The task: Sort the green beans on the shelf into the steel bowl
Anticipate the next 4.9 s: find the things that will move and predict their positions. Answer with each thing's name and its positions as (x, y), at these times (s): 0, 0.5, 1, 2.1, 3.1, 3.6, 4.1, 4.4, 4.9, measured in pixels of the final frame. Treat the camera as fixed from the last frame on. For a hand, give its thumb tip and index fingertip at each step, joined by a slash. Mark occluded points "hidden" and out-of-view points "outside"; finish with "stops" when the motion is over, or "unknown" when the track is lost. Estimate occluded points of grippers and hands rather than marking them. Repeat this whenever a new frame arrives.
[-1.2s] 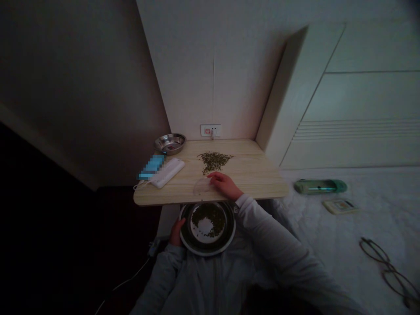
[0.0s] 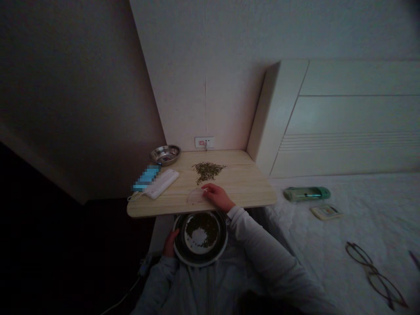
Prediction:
clear plastic protractor: (196, 196) (197, 199) (198, 201) (197, 201) (204, 183) (206, 174) (204, 172) (202, 176) (201, 178)
right hand: (206, 194)/(202, 190) (206, 195)/(202, 192) (207, 197)/(202, 194) (207, 196)/(202, 193) (212, 185)/(209, 180) (214, 175)/(212, 171) (211, 174)/(209, 171) (208, 177)/(205, 175) (209, 178)/(205, 176)

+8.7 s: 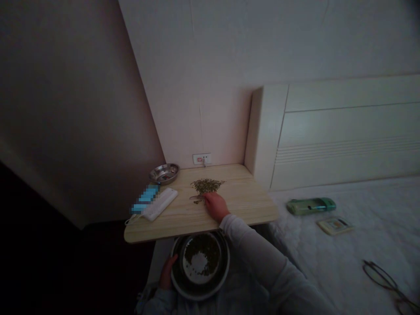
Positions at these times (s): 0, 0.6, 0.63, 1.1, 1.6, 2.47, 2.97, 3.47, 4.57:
clear plastic protractor: (198, 199) (197, 200) (197, 200) (196, 202) (196, 206) (205, 203) (203, 209) (202, 214) (202, 204)
right hand: (206, 199)/(201, 197) (206, 201)/(201, 198) (206, 201)/(201, 199) (205, 203)/(201, 201) (206, 206)/(201, 204) (215, 203)/(211, 201) (214, 208)/(209, 206) (213, 213)/(208, 210) (211, 205)/(207, 202)

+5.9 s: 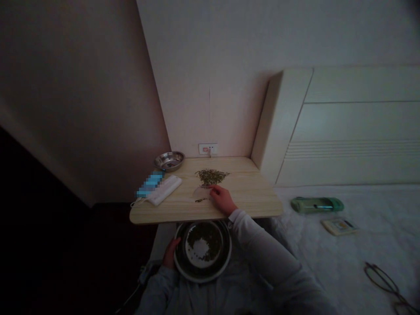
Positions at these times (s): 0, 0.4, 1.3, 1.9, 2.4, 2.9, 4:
clear plastic protractor: (202, 192) (202, 195) (200, 199) (199, 202) (201, 202) (197, 206) (195, 206)
right hand: (212, 192)/(207, 188) (212, 194)/(207, 191) (211, 198)/(206, 195) (208, 201)/(203, 198) (213, 202)/(208, 199) (208, 205)/(204, 202) (207, 204)/(201, 200)

